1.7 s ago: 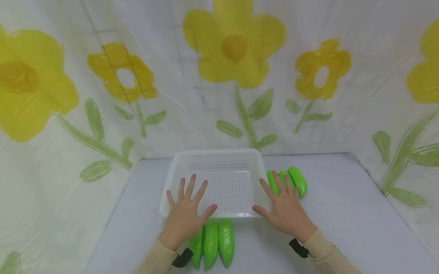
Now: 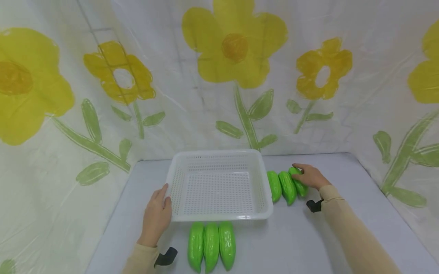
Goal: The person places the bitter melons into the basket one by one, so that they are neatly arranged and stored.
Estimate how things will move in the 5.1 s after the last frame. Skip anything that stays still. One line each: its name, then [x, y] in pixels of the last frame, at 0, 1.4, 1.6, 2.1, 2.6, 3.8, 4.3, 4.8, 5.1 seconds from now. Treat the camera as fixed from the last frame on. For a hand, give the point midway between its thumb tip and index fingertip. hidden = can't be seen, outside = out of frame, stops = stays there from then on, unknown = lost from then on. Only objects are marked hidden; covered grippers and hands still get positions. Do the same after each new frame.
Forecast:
green bitter melon: [298, 181] [299, 182] [300, 179] [299, 172] [295, 170] [224, 170] [194, 180] [186, 186] [186, 187]
right hand: [290, 170] [293, 170] [294, 167] [292, 160] [288, 156] [218, 159] [189, 171] [181, 177] [182, 178]

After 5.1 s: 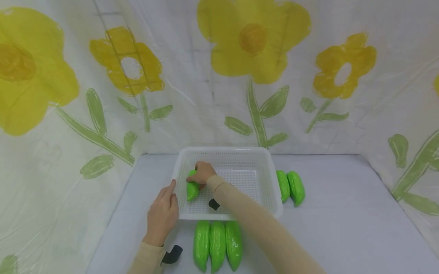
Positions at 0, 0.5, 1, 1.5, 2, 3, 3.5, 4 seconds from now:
right hand: [188, 175] [189, 175] [190, 174] [190, 176] [189, 169] [205, 162] [251, 159] [293, 161]

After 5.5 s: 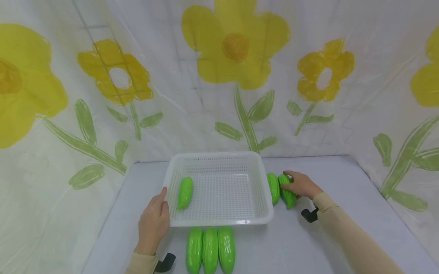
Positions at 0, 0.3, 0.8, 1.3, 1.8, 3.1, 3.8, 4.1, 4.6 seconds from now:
green bitter melon: [287, 190] [287, 190] [287, 190] [290, 180] [286, 174] [204, 182] [197, 191] stops
right hand: [280, 180] [280, 180] [280, 180] [283, 168] [279, 162] [198, 170] [191, 181] [192, 181] [193, 184]

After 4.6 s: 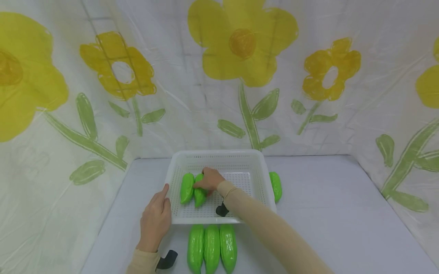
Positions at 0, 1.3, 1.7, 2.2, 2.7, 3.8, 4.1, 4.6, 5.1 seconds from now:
right hand: [194, 182] [191, 171] [198, 172] [233, 169] [267, 166] [275, 178] [272, 181] [268, 177] [268, 178]

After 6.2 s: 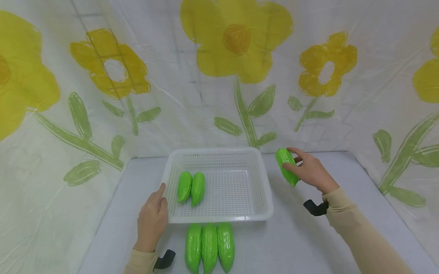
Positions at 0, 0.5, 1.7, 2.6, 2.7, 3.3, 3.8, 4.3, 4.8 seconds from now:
green bitter melon: [287, 167] [270, 163] [211, 184] stops
right hand: [282, 157] [264, 154] [205, 181] [205, 180] [206, 178] [233, 161] [252, 162] [257, 171] [256, 185]

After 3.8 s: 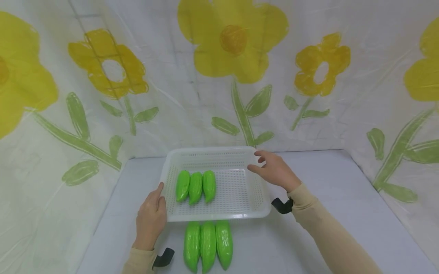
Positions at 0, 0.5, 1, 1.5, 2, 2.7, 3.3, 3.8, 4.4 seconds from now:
left hand: [157, 190] [158, 190] [158, 190] [157, 188] [163, 214] [193, 236] [196, 232] [195, 231] [192, 238]
right hand: [249, 160] [255, 170] [254, 183] [255, 183] [255, 184] [258, 181] [260, 179] stops

